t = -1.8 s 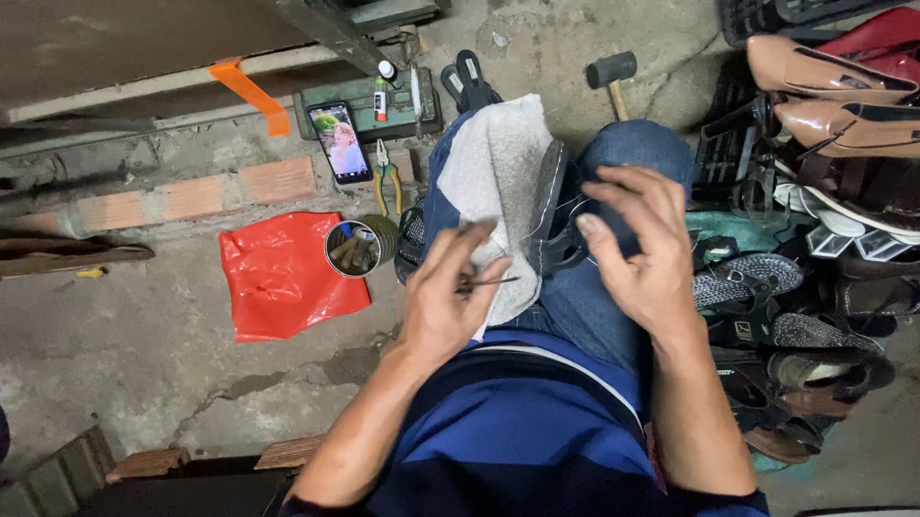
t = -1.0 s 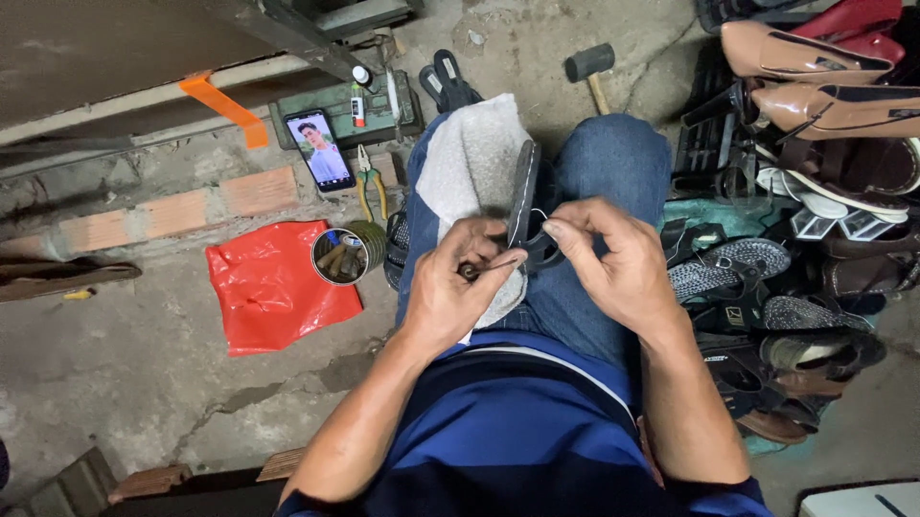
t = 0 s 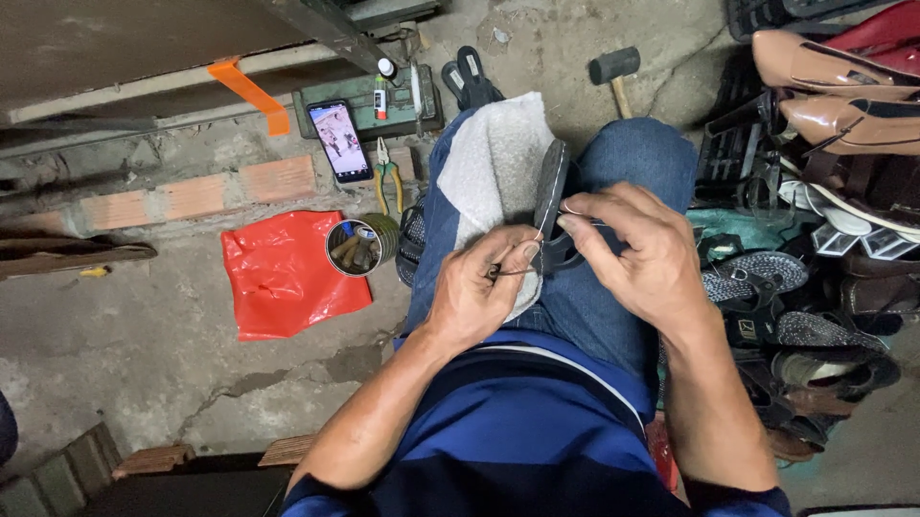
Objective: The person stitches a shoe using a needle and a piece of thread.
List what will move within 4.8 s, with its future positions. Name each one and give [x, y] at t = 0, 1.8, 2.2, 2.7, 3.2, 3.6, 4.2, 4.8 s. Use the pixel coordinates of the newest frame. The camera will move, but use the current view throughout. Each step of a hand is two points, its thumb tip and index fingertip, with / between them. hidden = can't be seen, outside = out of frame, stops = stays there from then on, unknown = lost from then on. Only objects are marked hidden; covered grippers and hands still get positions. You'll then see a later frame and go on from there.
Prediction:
black sandal: [556, 204] [553, 211] [555, 209] [554, 197] [550, 200] [551, 221] [545, 222] [548, 214]
stitching awl needle: [499, 271] [503, 260] [503, 259] [502, 252] [494, 257] [487, 280] stops
white thread: [566, 214] [608, 291] [607, 285] [602, 273] [600, 272] [523, 256] [573, 239] [555, 237]
left hand: [531, 243]/[539, 236] [534, 247]/[518, 255] [534, 252]/[518, 253] [534, 240]/[518, 243] [530, 240]/[518, 243] [523, 275]/[519, 251] [507, 264]/[520, 246] [506, 251]/[521, 238]
right hand: [564, 218]/[561, 205] [737, 113]/[743, 95] [763, 101]/[767, 84] unknown

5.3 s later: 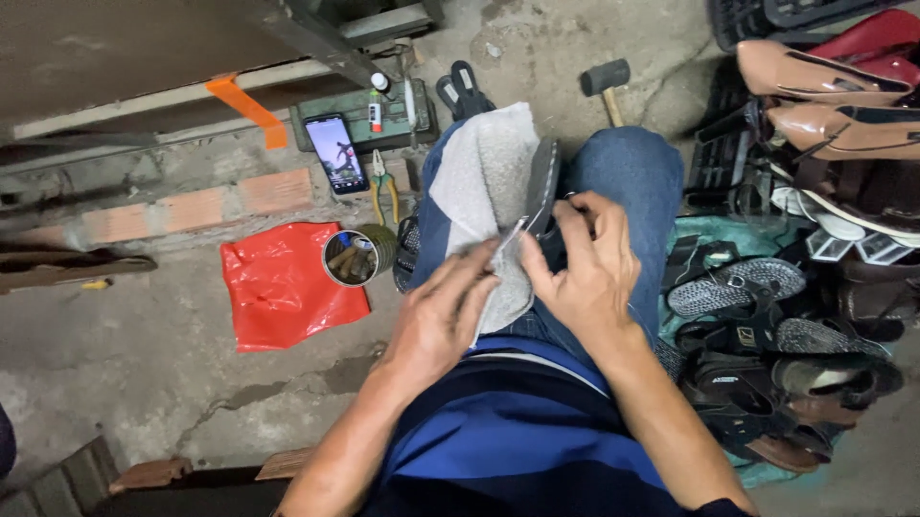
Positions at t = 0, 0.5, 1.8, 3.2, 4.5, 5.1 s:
black sandal: [543, 201] [550, 206] [540, 192] [539, 231] [532, 231] [531, 237]
stitching awl needle: [493, 256] [462, 264] [494, 209] [495, 209] [497, 209] [509, 208]
white thread: [569, 197] [532, 222] [638, 284] hidden [567, 209] [540, 211]
left hand: [497, 277]/[504, 242] [476, 276]/[476, 246] [481, 226]/[505, 218] [486, 225]/[522, 212] [482, 218]/[490, 224] [493, 220]/[491, 228]
right hand: [524, 233]/[554, 210] [536, 233]/[573, 242] [520, 217]/[541, 209] [541, 233]/[547, 221] [612, 220]/[600, 222] [543, 209]/[540, 194]

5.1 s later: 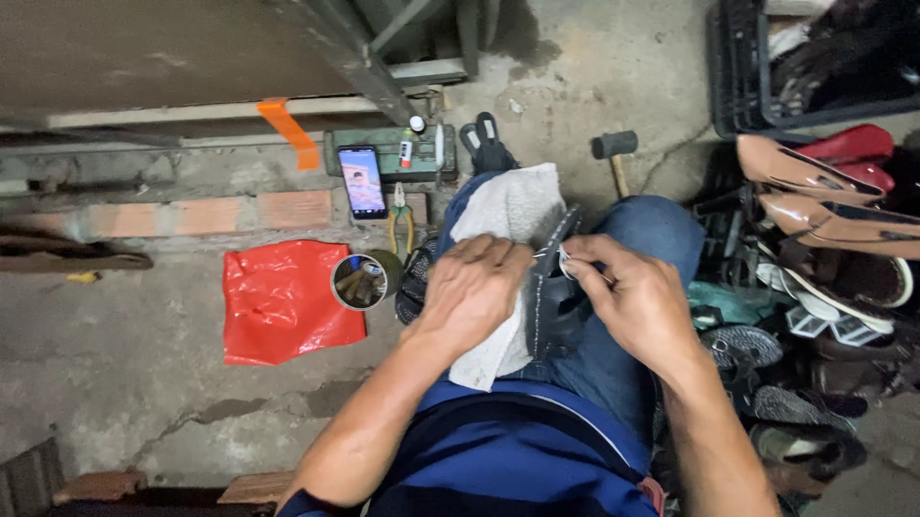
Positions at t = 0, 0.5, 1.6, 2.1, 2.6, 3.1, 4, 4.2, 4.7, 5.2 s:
stitching awl needle: [538, 256] [525, 256] [505, 317] [527, 301] [528, 283] [520, 277] [508, 313] [507, 310] [523, 319] [531, 326]
white thread: [563, 261] [562, 258] [561, 262] [565, 259] [558, 259] [581, 258] [587, 288] [571, 263] [581, 255] [598, 268]
left hand: [522, 264]/[517, 271] [528, 262]/[506, 268] [528, 303]/[514, 305] [550, 292]/[535, 279] [541, 288]/[517, 309] [542, 275]/[548, 266] [541, 302]/[530, 243] [537, 293]/[536, 266] [549, 289]/[555, 288] [555, 297]/[563, 293]
right hand: [571, 260]/[568, 247] [578, 260]/[574, 243] [597, 259]/[598, 245] [596, 261]/[599, 258] [584, 250]/[588, 253] [587, 267]/[589, 263] [620, 258]/[614, 240] [576, 266]/[575, 251] [604, 253]/[610, 264] [636, 277]/[634, 268]

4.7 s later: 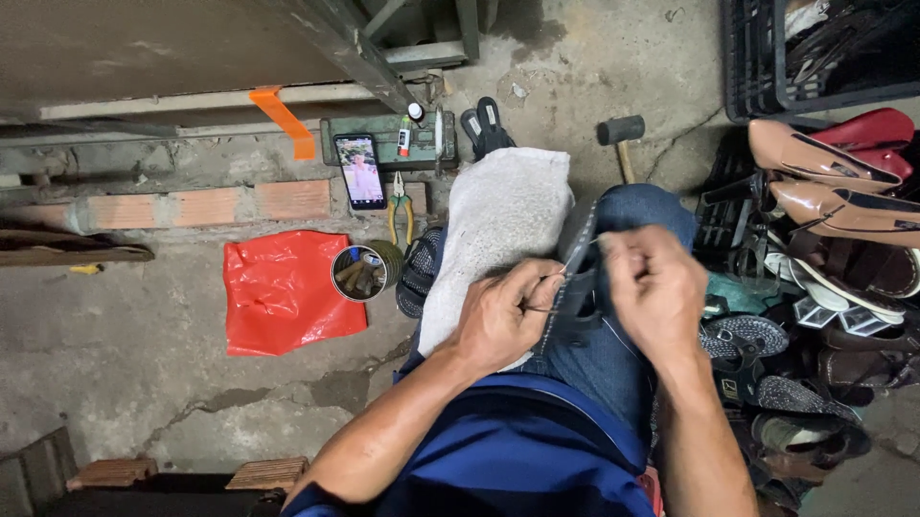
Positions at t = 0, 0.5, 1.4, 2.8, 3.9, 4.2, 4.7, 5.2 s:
stitching awl needle: [529, 307] [536, 314] [535, 314] [531, 307] [508, 300] [486, 282] [546, 272] [543, 271]
white thread: [589, 241] [607, 254] [597, 255] [592, 267] [556, 257] [546, 253] [593, 267] [593, 266]
left hand: [556, 276]/[562, 275] [562, 284]/[570, 280] [561, 281]/[574, 277] [557, 277]/[573, 269] [533, 276]/[549, 267] [505, 277]/[513, 255] [535, 294]/[554, 268] [527, 292]/[551, 268]
right hand: [613, 239]/[619, 250] [647, 263]/[645, 254] [586, 276]/[595, 251] [582, 276]/[594, 272] [562, 285]/[581, 265] [565, 283]/[584, 268] [565, 274]/[590, 261] [564, 274]/[589, 262]

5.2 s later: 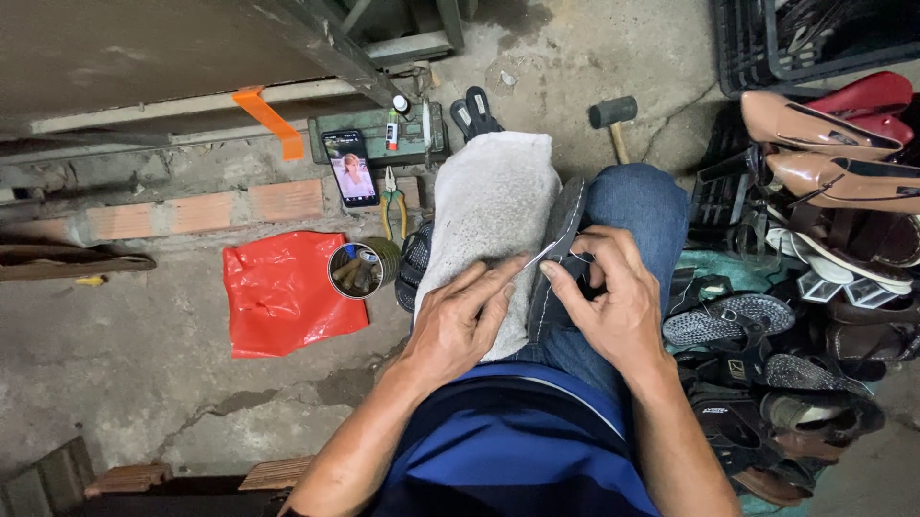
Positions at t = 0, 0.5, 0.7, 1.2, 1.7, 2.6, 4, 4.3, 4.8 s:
black sandal: [558, 260] [558, 261] [558, 261] [559, 262] [558, 261] [558, 262] [572, 251] stops
stitching awl needle: [525, 264] [527, 264] [527, 264] [529, 263] [528, 263] [528, 265] [543, 252] [540, 249] [535, 252]
white thread: [578, 256] [578, 257] [578, 257] [579, 257] [578, 256] [578, 256] [591, 232] [590, 229] [601, 227]
left hand: [510, 286]/[532, 261] [511, 285]/[533, 261] [512, 285]/[534, 261] [514, 284]/[535, 260] [513, 286]/[532, 262] [514, 286]/[534, 261] [515, 275]/[548, 263] [510, 275]/[547, 257] [521, 265]/[548, 264]

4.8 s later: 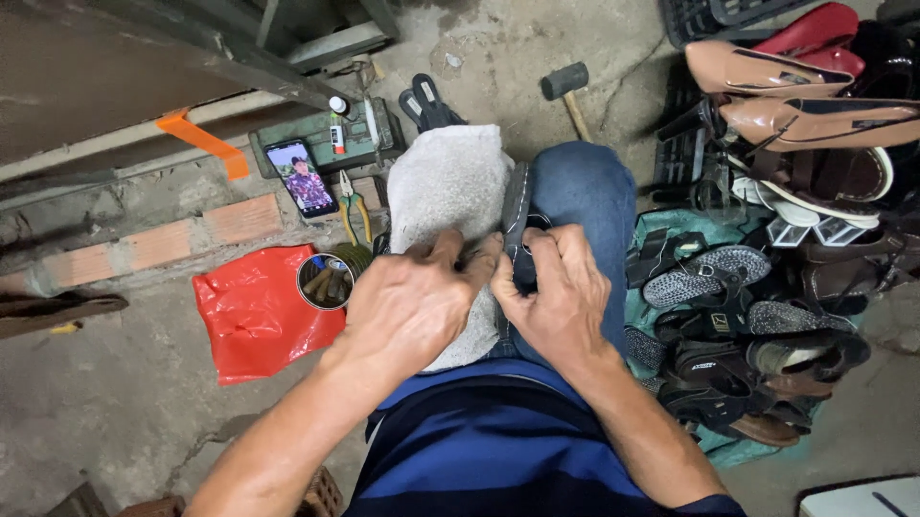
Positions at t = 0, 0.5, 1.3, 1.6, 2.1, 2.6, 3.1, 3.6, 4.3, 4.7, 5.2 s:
black sandal: [519, 241] [517, 254] [495, 281] [494, 280] [479, 276] [477, 272] [485, 269] stops
stitching awl needle: [469, 256] [467, 254] [465, 252] [467, 251] [452, 251] [449, 250] [452, 247] [450, 246] [452, 244] [452, 244] [460, 243]
white thread: [539, 217] [543, 220] [551, 226] [500, 241] [503, 196] [503, 197] [552, 303] [500, 236] [509, 236] [496, 229] [489, 235]
left hand: [454, 272]/[486, 265] [478, 280]/[497, 267] [439, 269]/[458, 261] [440, 264]/[460, 263] [426, 267]/[444, 264] [425, 267]/[442, 264] [429, 264]/[445, 265] [426, 262]/[443, 261] [427, 260]/[444, 263] [431, 259]/[449, 260] [438, 260]/[454, 260]
right hand: [509, 260]/[522, 243] [518, 269]/[529, 252] [592, 231]/[593, 214] [507, 244]/[504, 229] [487, 247]/[488, 228] [504, 234]/[505, 218] [489, 236]/[491, 227] [528, 250]/[515, 235] [528, 225]/[520, 214] [503, 237]/[491, 219] [497, 241]/[486, 225]

